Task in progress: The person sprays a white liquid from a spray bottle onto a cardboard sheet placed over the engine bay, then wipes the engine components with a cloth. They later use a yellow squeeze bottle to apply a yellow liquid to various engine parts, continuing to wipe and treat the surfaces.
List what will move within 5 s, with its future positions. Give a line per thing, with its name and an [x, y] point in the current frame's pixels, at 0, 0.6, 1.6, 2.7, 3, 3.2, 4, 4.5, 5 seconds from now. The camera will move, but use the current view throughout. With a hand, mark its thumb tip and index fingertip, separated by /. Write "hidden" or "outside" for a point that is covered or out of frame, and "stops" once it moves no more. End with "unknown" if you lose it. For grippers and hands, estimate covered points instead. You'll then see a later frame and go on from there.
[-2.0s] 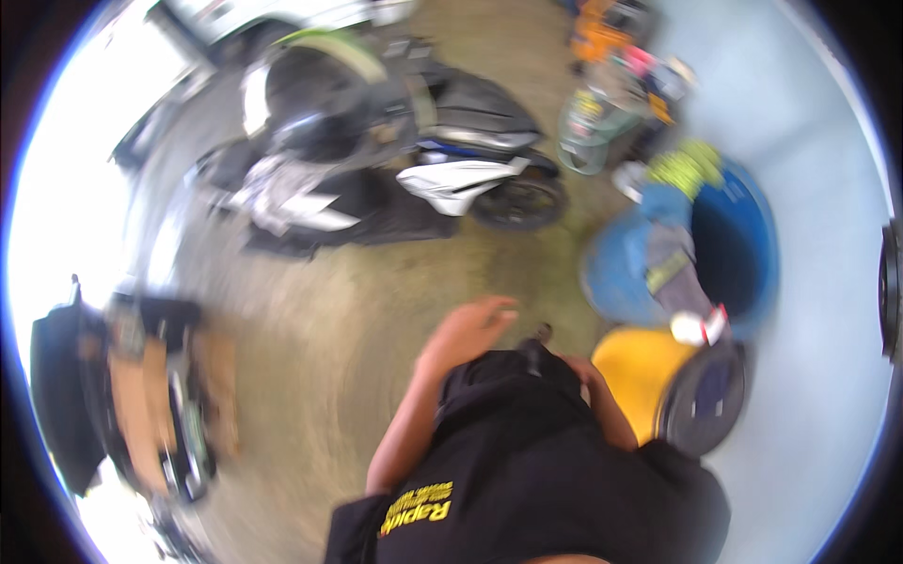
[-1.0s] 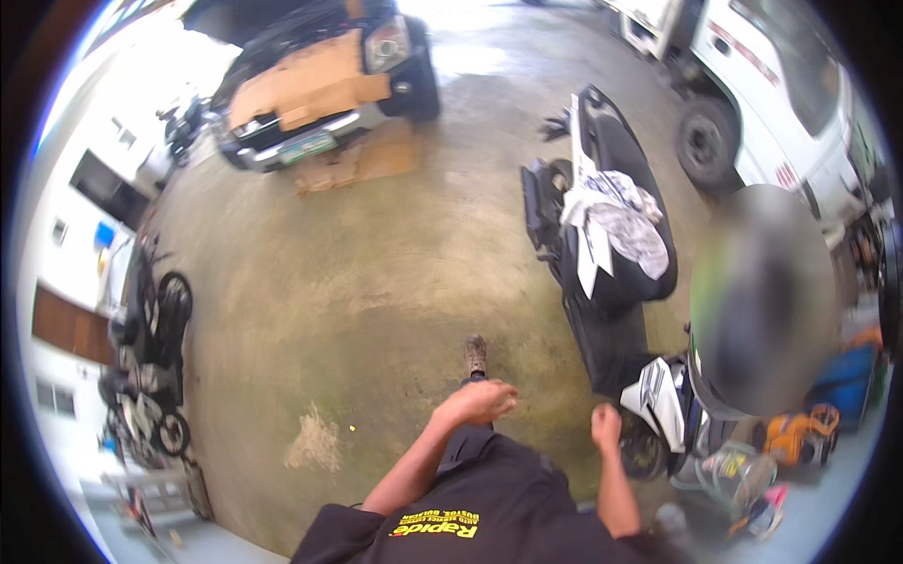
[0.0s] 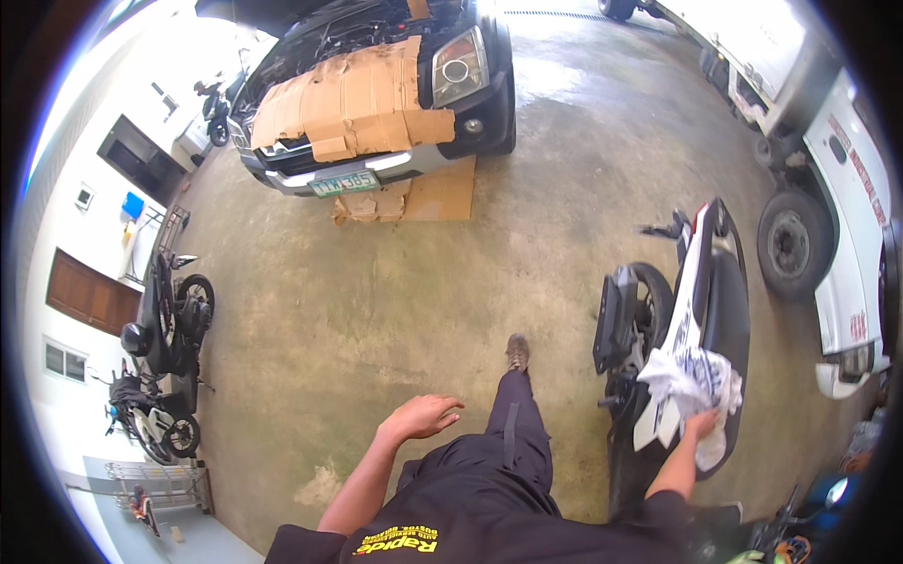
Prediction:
white rag with blue print: [694, 388] [497, 159] [431, 12] [422, 5] outside outside [356, 58] [364, 51] [360, 60]
yellow spray bottle: [418, 8] [418, 8] [418, 8] [417, 1] outside outside [355, 66] [370, 62] [357, 74]
left hand: [460, 417]/[463, 406] [489, 202]/[502, 175] [384, 17]/[371, 21] outside outside outside [359, 56]/[343, 59] [365, 51]/[352, 50] [361, 64]/[347, 63]
right hand: [692, 413]/[712, 409] [522, 183]/[527, 162] outside outside outside outside [361, 41]/[359, 41] [370, 35]/[374, 30] [367, 48]/[367, 51]

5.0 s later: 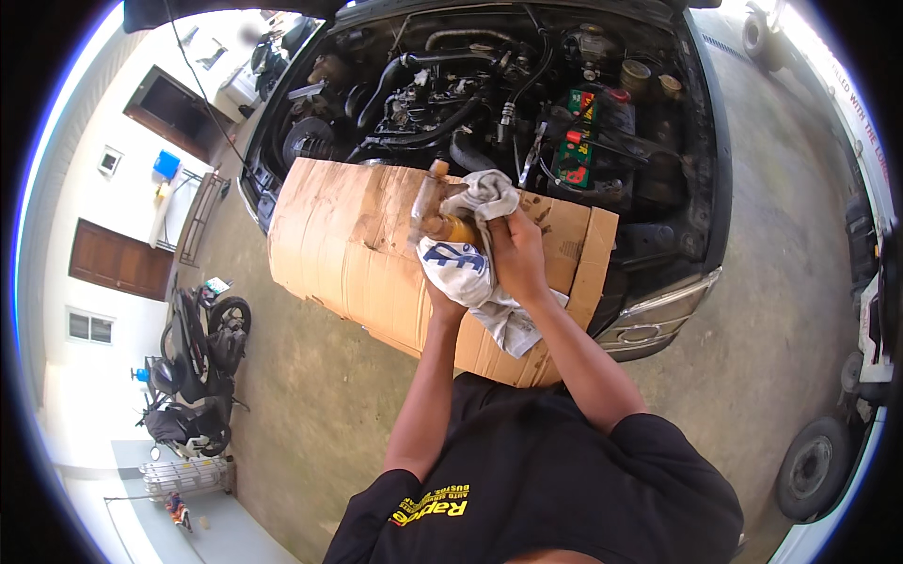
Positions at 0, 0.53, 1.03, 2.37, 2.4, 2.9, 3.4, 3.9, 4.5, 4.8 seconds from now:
white rag with blue print: [473, 271] [472, 257] [463, 252] [428, 243] [429, 239] [447, 224] [432, 216] [436, 221] [442, 224] [448, 232]
yellow spray bottle: [457, 233] [453, 223] [459, 221] [410, 196] [410, 192] [419, 181] [391, 170] [384, 167] [407, 170] [419, 177]
left hand: [470, 260]/[439, 230] [475, 243]/[419, 221] [473, 241]/[442, 214] [483, 268]/[453, 229] [486, 269]/[458, 231] [498, 277]/[476, 237] [467, 244]/[414, 173] [416, 192]/[471, 184] [462, 237]/[466, 190] [464, 245]/[470, 196]
right hand: [490, 213]/[487, 209] [473, 244]/[467, 227] [476, 250]/[482, 214] [413, 168]/[421, 157] [414, 167]/[422, 155] [421, 145]/[427, 140] [426, 147]/[445, 121] [430, 144]/[437, 140] [426, 151]/[448, 155] [452, 178]/[468, 161]

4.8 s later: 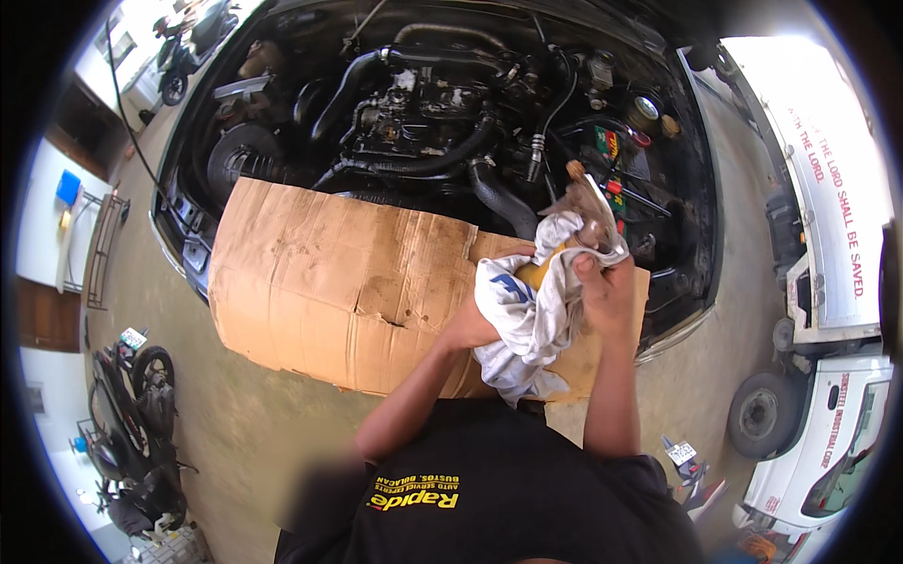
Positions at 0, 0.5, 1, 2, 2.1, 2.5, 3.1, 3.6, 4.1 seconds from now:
white rag with blue print: [528, 310] [501, 340] [550, 334] [662, 310] stops
yellow spray bottle: [543, 265] [518, 282] [502, 288] [511, 344] [535, 330] [424, 301] [424, 291] [417, 290] [321, 294]
left hand: [537, 320]/[523, 254] [515, 349]/[490, 256] [519, 310]/[481, 264] [521, 352]/[488, 315] [525, 348]/[494, 303] [450, 313]/[435, 250] [309, 327]/[307, 304] [318, 356]/[322, 343] [271, 308]/[277, 299]
right hand: [558, 257]/[556, 228] [505, 330]/[535, 275] [516, 335]/[541, 303] [549, 351]/[563, 281] [511, 342]/[533, 263] [400, 210]/[420, 190] [405, 166]/[422, 181] [393, 154]/[419, 158] [320, 158]/[358, 160]

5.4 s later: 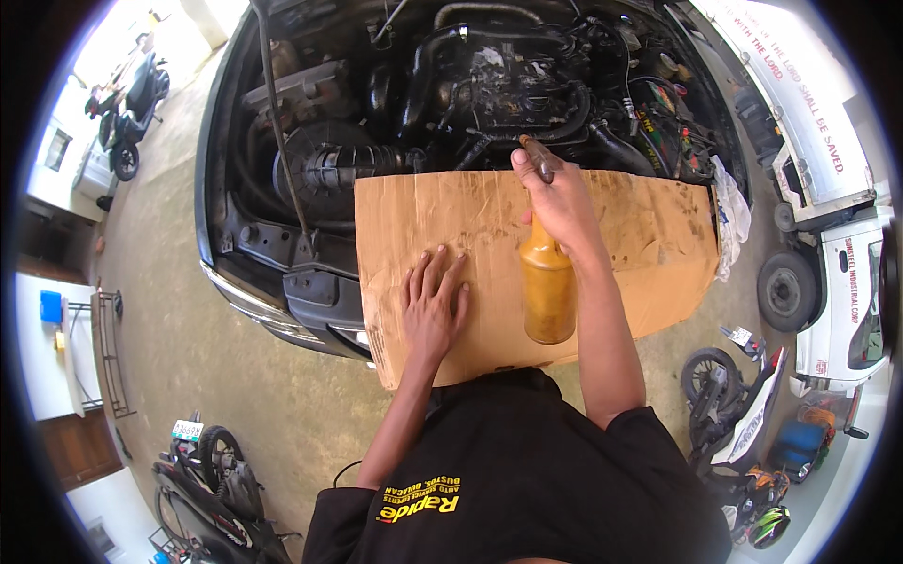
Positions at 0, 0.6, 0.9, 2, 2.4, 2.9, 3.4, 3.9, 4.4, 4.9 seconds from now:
yellow spray bottle: [547, 271] [546, 240] [553, 236] [572, 243] [602, 219] [609, 194] [611, 196] [610, 198] [600, 199] [596, 198]
left hand: [463, 287]/[460, 257] [462, 281]/[459, 252] [462, 280]/[460, 255] [451, 268]/[449, 254] [449, 256]/[444, 249] stops
right hand: [512, 149]/[514, 160] [510, 109]/[511, 127] [538, 106]/[536, 122] [576, 116]/[570, 129] [586, 90]/[585, 103] [605, 81]/[602, 91] [627, 88]/[621, 91] [626, 89]/[623, 93] [579, 86]/[577, 84] [565, 90]/[563, 92]

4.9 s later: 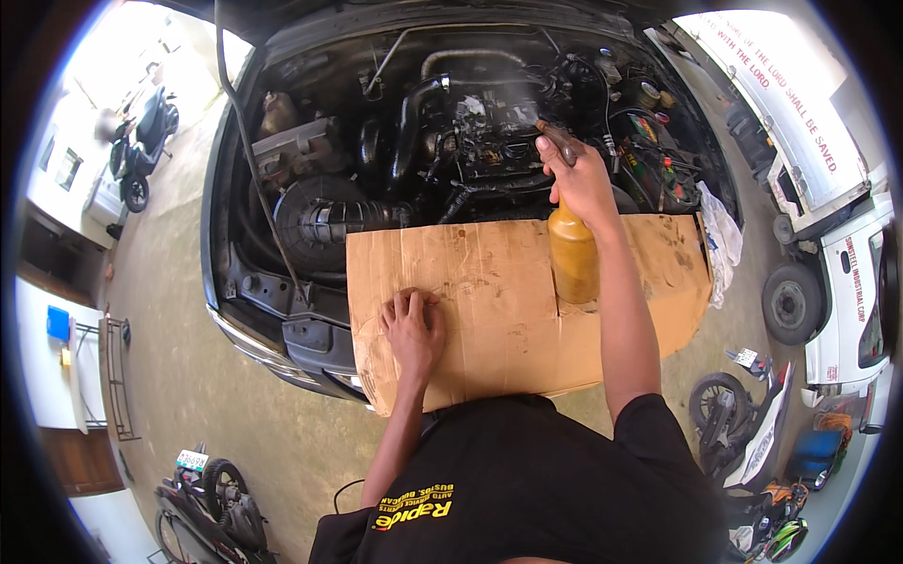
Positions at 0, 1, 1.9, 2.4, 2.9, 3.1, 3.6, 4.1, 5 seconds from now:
yellow spray bottle: [571, 243] [572, 243] [581, 289] [585, 297] [601, 297] [591, 299] [520, 266] [496, 248] [490, 255]
left hand: [430, 307]/[429, 301] [432, 308]/[430, 302] [432, 306]/[430, 300] [430, 306]/[429, 300] [429, 308]/[428, 302] [430, 309]/[429, 302] [530, 307]/[493, 255] [524, 280]/[480, 228] [511, 269]/[478, 235]
right hand: [533, 139]/[536, 139] [532, 138]/[534, 142] [559, 163]/[558, 179] [587, 175]/[580, 186] [590, 183]/[586, 197] [551, 195]/[557, 219] [483, 160]/[485, 172] [473, 162]/[472, 165] [460, 155]/[465, 164]

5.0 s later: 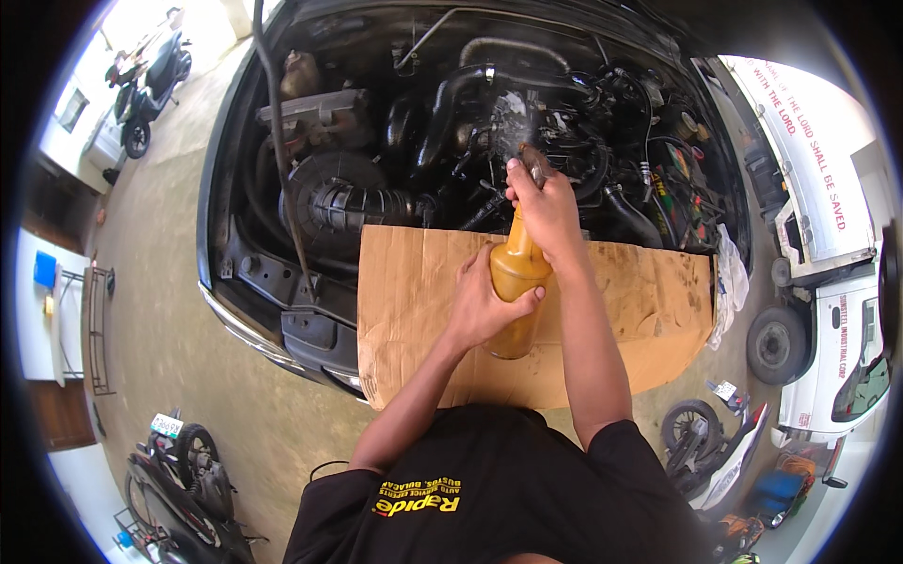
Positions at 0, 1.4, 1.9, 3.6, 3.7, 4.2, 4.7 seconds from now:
yellow spray bottle: [519, 275] [532, 280] [536, 278] [651, 296] [656, 289] [663, 274] [660, 253]
left hand: [541, 294]/[507, 249] [549, 309]/[513, 263] [554, 305]/[517, 262] [668, 312]/[633, 272] [674, 306]/[640, 273] [679, 289]/[644, 259] [673, 279]/[637, 234]
right hand: [507, 163]/[507, 172] [545, 181]/[543, 174] [551, 185]/[547, 178] [656, 206]/[647, 218] [656, 204]/[649, 216] [660, 196]/[652, 212] [664, 173]/[649, 177]

